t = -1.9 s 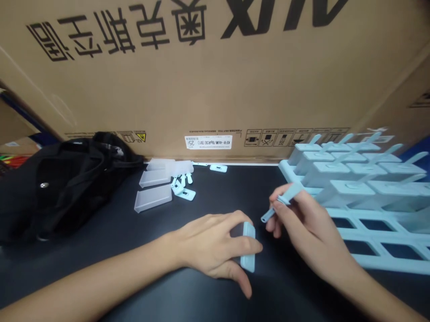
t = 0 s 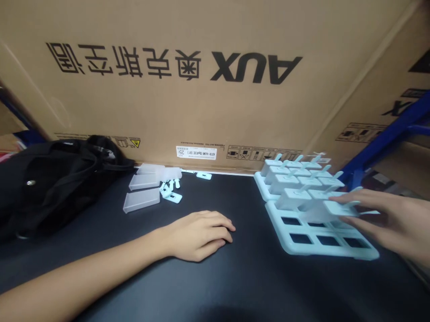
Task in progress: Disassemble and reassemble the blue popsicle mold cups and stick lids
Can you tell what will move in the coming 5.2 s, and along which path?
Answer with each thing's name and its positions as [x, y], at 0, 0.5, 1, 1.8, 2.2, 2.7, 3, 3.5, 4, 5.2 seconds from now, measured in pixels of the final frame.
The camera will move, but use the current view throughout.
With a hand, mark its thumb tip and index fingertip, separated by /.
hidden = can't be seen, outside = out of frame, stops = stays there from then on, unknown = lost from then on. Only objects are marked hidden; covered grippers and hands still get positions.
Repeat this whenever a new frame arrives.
translucent popsicle cup: [318, 213] [329, 219] [327, 219] [327, 218] [328, 219] stops
translucent popsicle cup: [172, 173] [172, 173] [172, 173] [172, 173] [172, 173] [173, 174] [178, 170] [241, 186] [238, 207] [225, 215]
blue slotted lid: [204, 175] [204, 175] [204, 175] [204, 175] [204, 175] [204, 175] [204, 175] [208, 176] [221, 226] [220, 227]
left hand: [224, 244]/[232, 244] [223, 245]/[232, 244] [223, 244]/[232, 245] [224, 245]/[233, 246] [224, 247]/[233, 246] [174, 177]/[169, 168] [181, 175]/[178, 164] [214, 179]/[213, 174] [220, 234]/[223, 215] [189, 184]/[184, 178]
right hand: [343, 214]/[335, 202] [348, 217]/[336, 203] [349, 217]/[342, 203] [337, 211]/[336, 196] [334, 209]/[342, 203] [327, 203]/[344, 190] [249, 189]/[253, 188] [239, 184]/[246, 172] [242, 207]/[235, 193] [231, 220]/[217, 202]

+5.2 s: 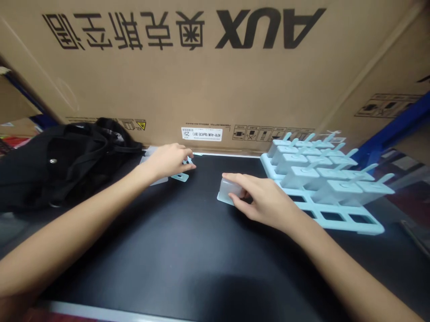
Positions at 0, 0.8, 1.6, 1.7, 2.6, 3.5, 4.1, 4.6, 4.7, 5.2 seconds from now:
translucent popsicle cup: [230, 190] [257, 163] [256, 164] [248, 167] [282, 188] [301, 193] [305, 195] stops
blue slotted lid: [226, 200] [239, 169] [236, 169] [229, 172] [298, 177] [310, 185] [315, 185] stops
blue popsicle stick: [189, 161] [222, 172] [219, 167] [218, 170] [313, 169] [320, 180] [323, 177] stops
translucent popsicle cup: [159, 181] [159, 181] [159, 181] [159, 181] [159, 181] [159, 181] [161, 185] [195, 209] [194, 207] [231, 168]
blue slotted lid: [180, 177] [180, 177] [180, 177] [180, 177] [180, 177] [180, 177] [180, 177] [189, 178] [197, 179] [211, 184]
left hand: [195, 164]/[191, 158] [211, 177]/[208, 177] [207, 168]/[206, 168] [211, 170]/[210, 170] [231, 187]/[234, 184] [223, 186]/[224, 187] [163, 199]/[164, 190] [179, 219]/[193, 206] [180, 217]/[191, 203] [222, 192]/[221, 171]
right hand: [236, 195]/[223, 178] [256, 161]/[268, 150] [256, 164]/[263, 148] [249, 169]/[256, 155] [295, 184]/[301, 173] [318, 184]/[313, 185] [233, 171]/[226, 165] [206, 182]/[197, 183] [213, 181]/[205, 186] [230, 167]/[235, 163]

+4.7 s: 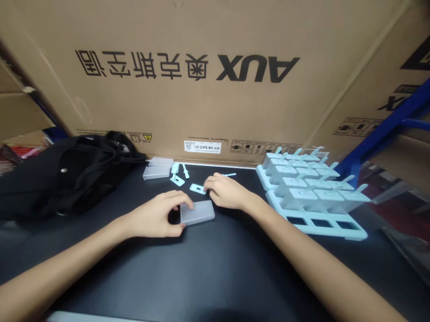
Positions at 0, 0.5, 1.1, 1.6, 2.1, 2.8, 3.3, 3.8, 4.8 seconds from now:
translucent popsicle cup: [198, 213] [229, 178] [220, 189] [216, 193] [206, 178] [216, 193] [217, 193] [218, 194] [357, 223]
blue slotted lid: [198, 189] [211, 192] [216, 202] [215, 204] [206, 166] [218, 183] [220, 183] [220, 184] [371, 212]
blue popsicle stick: [227, 175] [227, 175] [227, 175] [227, 175] [223, 175] [234, 188] [230, 171] [225, 175] [384, 206]
left hand: [182, 225]/[193, 211] [222, 200]/[221, 181] [215, 208]/[219, 186] [216, 208]/[221, 185] [212, 176]/[204, 158] [219, 198]/[216, 186] [222, 202]/[219, 191] [228, 202]/[219, 195] [227, 223]/[228, 221]
right hand: [212, 190]/[205, 195] [229, 177]/[233, 174] [228, 193]/[218, 172] [224, 197]/[212, 177] [227, 188]/[224, 172] [234, 190]/[230, 184] [230, 169]/[229, 169] [211, 195]/[221, 178] [339, 216]/[366, 199]

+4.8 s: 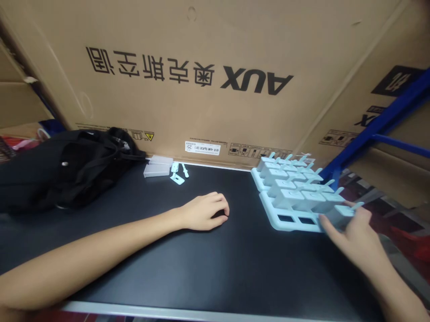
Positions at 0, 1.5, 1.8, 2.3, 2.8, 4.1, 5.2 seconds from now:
translucent popsicle cup: [157, 170] [159, 170] [153, 167] [184, 190] [198, 189] [198, 187] [195, 210]
blue slotted lid: [177, 179] [177, 179] [177, 179] [214, 191] [206, 188] [204, 188] [202, 208]
left hand: [225, 219]/[226, 217] [157, 177]/[150, 166] [157, 171]/[147, 155] [187, 200]/[190, 183] [203, 199]/[202, 183] [201, 192]/[210, 185] [202, 220]/[204, 211]

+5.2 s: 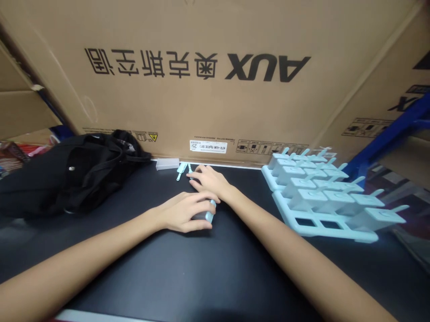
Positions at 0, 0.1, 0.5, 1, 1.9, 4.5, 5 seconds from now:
translucent popsicle cup: [203, 214] [203, 214] [202, 210] [201, 202] [203, 204] [354, 224] [353, 220]
blue slotted lid: [210, 211] [211, 211] [210, 210] [209, 199] [210, 203] [365, 218] [361, 213]
blue popsicle stick: [190, 168] [190, 169] [216, 182] [237, 192] [238, 200] [374, 208] [365, 202]
left hand: [210, 226]/[212, 215] [212, 228]/[212, 216] [211, 220]/[215, 206] [211, 208]/[214, 199] [209, 211]/[213, 195] [359, 225]/[354, 211] [348, 227]/[344, 202]
right hand: [193, 180]/[190, 175] [194, 180]/[193, 179] [221, 187]/[224, 188] [244, 190]/[245, 189] [233, 195]/[239, 197] [356, 211]/[371, 209] [355, 208]/[358, 200]

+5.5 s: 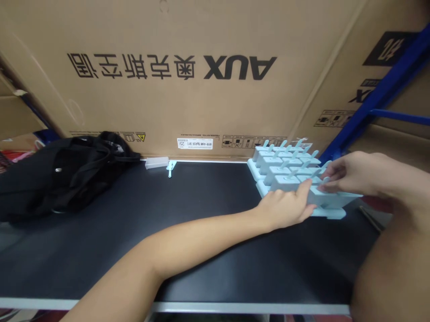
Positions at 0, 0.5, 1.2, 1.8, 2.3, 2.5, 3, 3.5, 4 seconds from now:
translucent popsicle cup: [321, 199] [309, 200] stops
blue slotted lid: [326, 190] [317, 191] stops
translucent popsicle cup: [157, 163] [157, 163] [187, 172] [191, 196] [191, 193] [191, 192] [192, 187] [189, 194] [190, 194]
blue slotted lid: [171, 165] [189, 170] [212, 176] [218, 182] [219, 185] [220, 181] [205, 179] [197, 192] [199, 192]
blue popsicle stick: [170, 172] [184, 177] [204, 184] [209, 181] [209, 181] [210, 178] [207, 171] stops
left hand: [314, 208]/[309, 178] [189, 179]/[191, 170] [184, 179]/[181, 161] [194, 203]/[201, 188] [193, 200]/[204, 191] [194, 199]/[202, 188] [201, 203]/[198, 174] [198, 201]/[201, 186] [199, 201]/[203, 188]
right hand: [320, 187]/[326, 182] [296, 166]/[323, 163] [209, 188]/[206, 178] [221, 184]/[218, 178] [220, 190]/[214, 179] [222, 185]/[216, 173] [204, 182]/[211, 181] [194, 187]/[199, 206] [213, 183]/[212, 180]

